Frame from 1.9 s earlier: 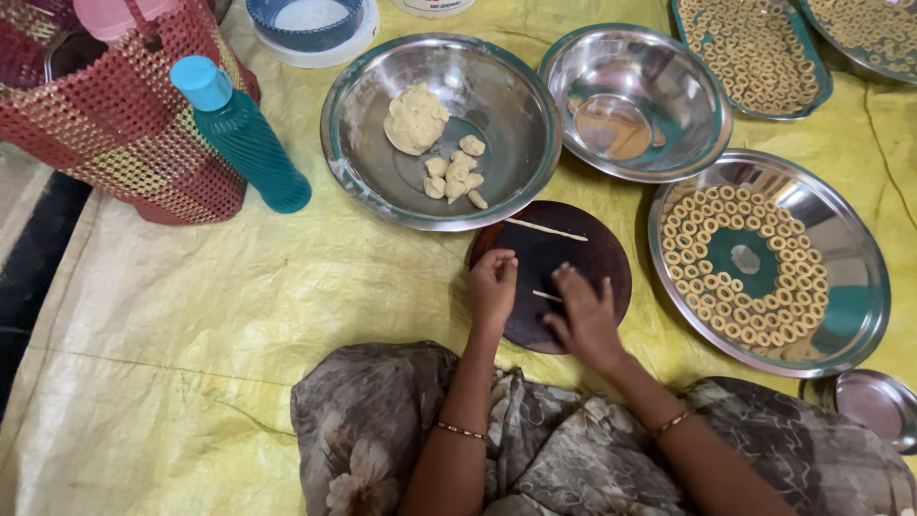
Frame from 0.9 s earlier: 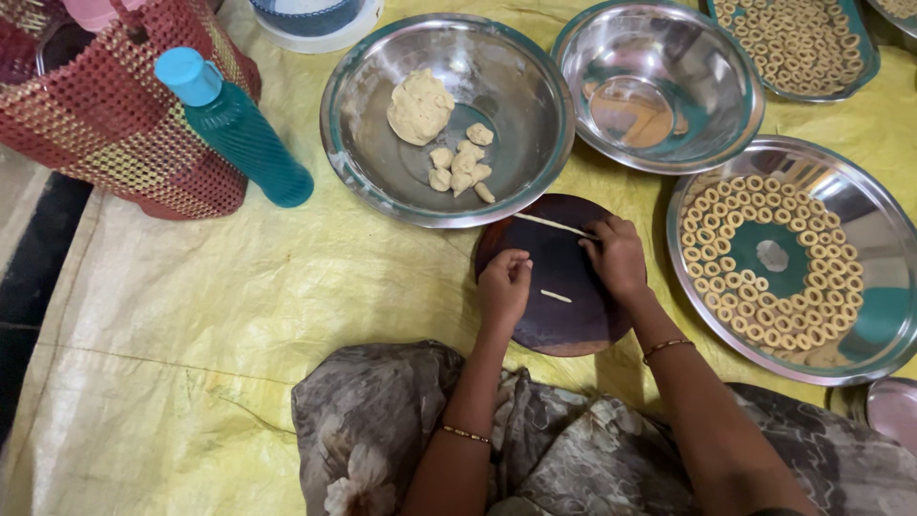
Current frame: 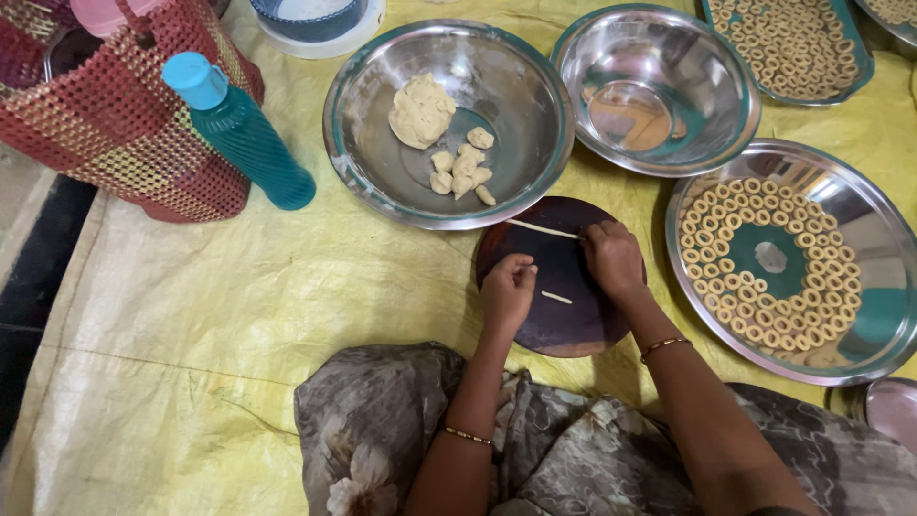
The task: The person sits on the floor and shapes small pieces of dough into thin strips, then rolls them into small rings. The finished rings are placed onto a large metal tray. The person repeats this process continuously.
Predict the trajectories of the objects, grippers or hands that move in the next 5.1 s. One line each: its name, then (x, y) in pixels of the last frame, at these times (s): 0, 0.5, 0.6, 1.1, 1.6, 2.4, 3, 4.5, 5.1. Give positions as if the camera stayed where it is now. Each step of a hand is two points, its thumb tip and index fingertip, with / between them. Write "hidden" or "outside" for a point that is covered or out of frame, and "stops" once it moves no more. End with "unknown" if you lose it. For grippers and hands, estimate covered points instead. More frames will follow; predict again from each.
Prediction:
short dough strip: (557, 298) (557, 298) (557, 298) (557, 299) (555, 298) (578, 292) (580, 303) hidden hidden
left hand: (534, 267)/(530, 260) (532, 267)/(528, 260) (532, 267)/(528, 260) (532, 270)/(528, 264) (534, 272)/(530, 266) (532, 270)/(528, 264) (531, 273)/(528, 267) (639, 319)/(633, 266) (645, 341)/(646, 286)
right hand: (583, 240)/(585, 235) (597, 254)/(599, 238) (595, 268)/(598, 252) (570, 310)/(572, 301) (571, 306)/(569, 302) (588, 304)/(593, 264) (553, 357)/(578, 305) (718, 274)/(726, 253) (715, 263)/(727, 244)

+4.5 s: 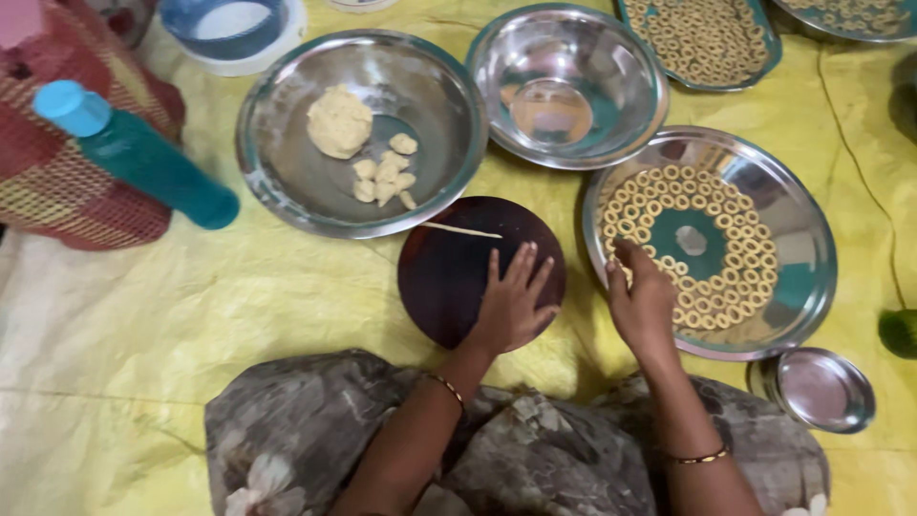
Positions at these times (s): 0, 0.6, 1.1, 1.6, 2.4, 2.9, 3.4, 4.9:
short dough strip: hidden hidden hidden (528, 307) (530, 307) (501, 311) (502, 310) (509, 313)
left hand: (556, 311)/(547, 259) (562, 332)/(560, 278) (566, 284)/(558, 231) (550, 279)/(526, 221) (551, 316)/(552, 259) (484, 315)/(484, 289) (479, 308)/(484, 291) (499, 297)/(498, 292)
right hand: (613, 263)/(620, 241) (607, 252)/(620, 232) (600, 255)/(612, 234) (587, 260)/(595, 242) (580, 263)/(598, 237) (527, 321)/(529, 301) (527, 317)/(527, 309) (527, 302)/(533, 286)

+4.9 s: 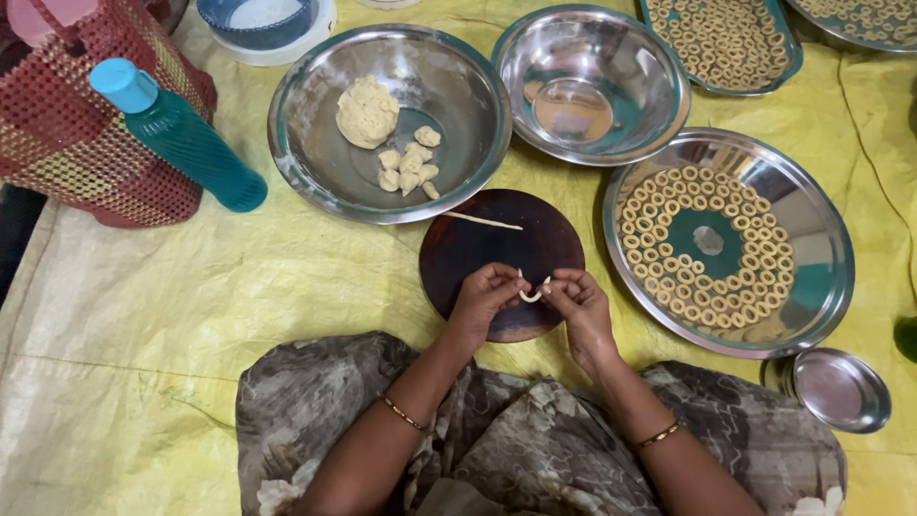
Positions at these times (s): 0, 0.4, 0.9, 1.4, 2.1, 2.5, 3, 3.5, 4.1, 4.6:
short dough strip: (530, 297) (530, 290) (529, 296) (530, 302) (530, 307) (527, 296) (526, 293) (520, 288) (517, 280) (522, 280)
left hand: (520, 281)/(520, 276) (520, 278)/(524, 278) (526, 278)/(529, 285) (531, 293)/(531, 292) (533, 303)/(529, 297) (529, 292)/(529, 294) (527, 290)/(527, 295) (512, 274)/(521, 289) (516, 283)/(514, 288) (510, 270)/(525, 282)
right hand: (548, 287)/(554, 272) (542, 291)/(539, 281) (542, 298)/(539, 291) (543, 296)/(540, 287) (540, 297)/(537, 294) (537, 295)/(536, 281) (540, 294)/(538, 277) (541, 299)/(527, 272) (537, 298)/(537, 270) (535, 290)/(543, 278)

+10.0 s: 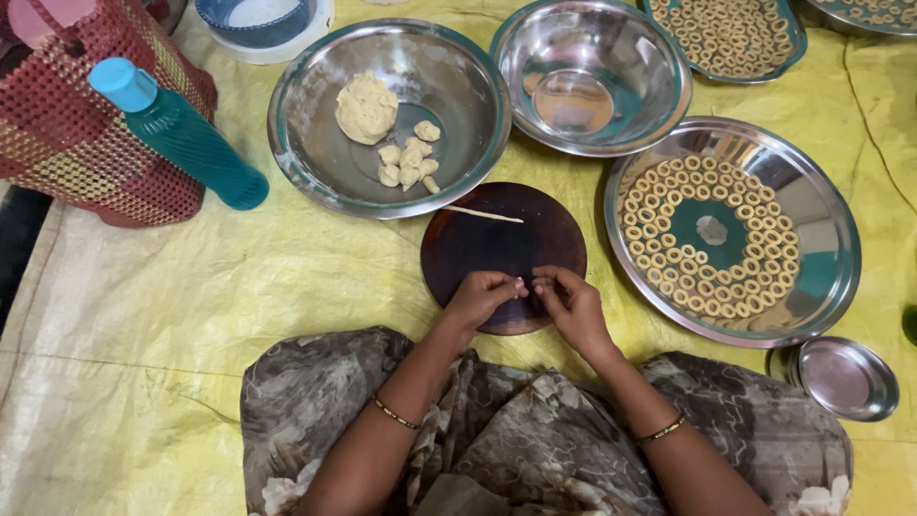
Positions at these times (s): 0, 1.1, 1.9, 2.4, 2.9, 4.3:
left hand: (521, 284)/(524, 295) (503, 260)/(518, 282) (508, 262)/(518, 284) (510, 268)/(519, 284) (501, 268)/(513, 275) (515, 266)/(526, 294)
right hand: (541, 290)/(537, 272) (536, 292)/(534, 276) (535, 291)/(534, 273) (527, 302)/(521, 271) (524, 304)/(512, 271) (541, 289)/(538, 270)

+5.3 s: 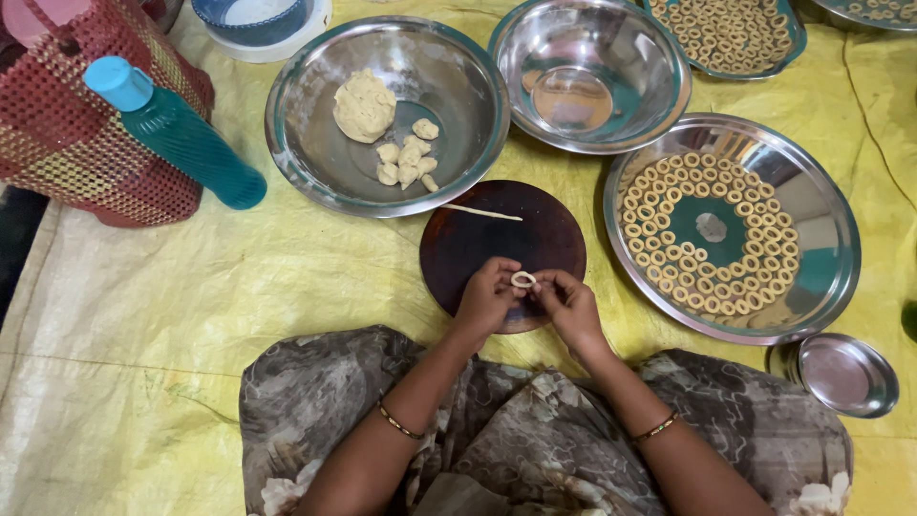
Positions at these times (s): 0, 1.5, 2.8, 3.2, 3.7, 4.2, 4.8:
short dough strip: (523, 280) (758, 236) (714, 256) (712, 255) (717, 259) (724, 264) (724, 264)
long dough strip: (481, 212) (481, 212) (481, 212) (481, 212) (481, 212) (492, 214) (509, 230)
left hand: (517, 289)/(520, 270) (519, 293)/(519, 287) (521, 291)/(522, 290) (521, 288)/(521, 288) (496, 266)/(495, 268) (491, 273)/(481, 247) (490, 273)/(484, 261)
right hand: (535, 287)/(529, 280) (760, 220)/(760, 224) (726, 257)/(718, 251) (729, 258)/(718, 248) (695, 207)/(695, 199) (528, 226)/(530, 210) (542, 246)/(545, 241)

